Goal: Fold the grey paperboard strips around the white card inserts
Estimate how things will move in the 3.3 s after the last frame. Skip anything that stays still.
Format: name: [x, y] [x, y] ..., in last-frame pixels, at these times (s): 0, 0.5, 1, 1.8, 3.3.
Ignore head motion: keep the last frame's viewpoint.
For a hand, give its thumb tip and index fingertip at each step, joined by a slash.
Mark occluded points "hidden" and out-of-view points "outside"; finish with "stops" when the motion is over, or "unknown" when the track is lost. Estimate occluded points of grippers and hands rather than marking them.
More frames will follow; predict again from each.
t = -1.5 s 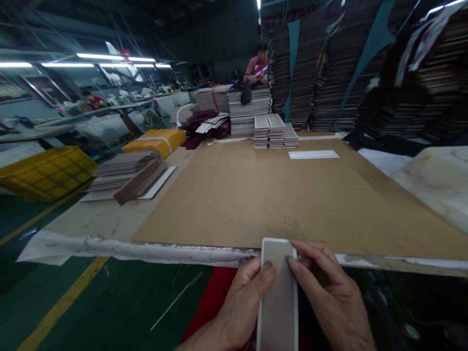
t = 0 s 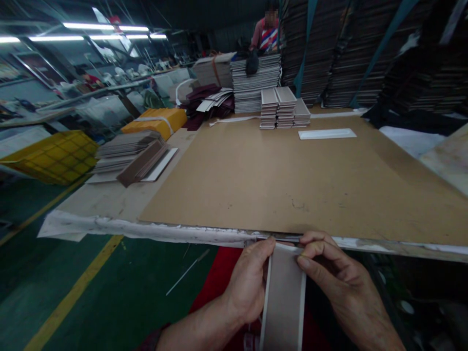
grey paperboard strip with white border: [284, 300] [283, 299] [283, 298] [286, 297] [288, 284]
left hand: [278, 238]/[290, 248] [277, 235]/[290, 248] [277, 236]/[288, 245] [281, 236]/[291, 249] [303, 243]/[286, 213]
right hand: [300, 255]/[304, 265] [299, 253]/[303, 263] [304, 272]/[311, 289] [300, 249]/[308, 262] [300, 228]/[304, 245]

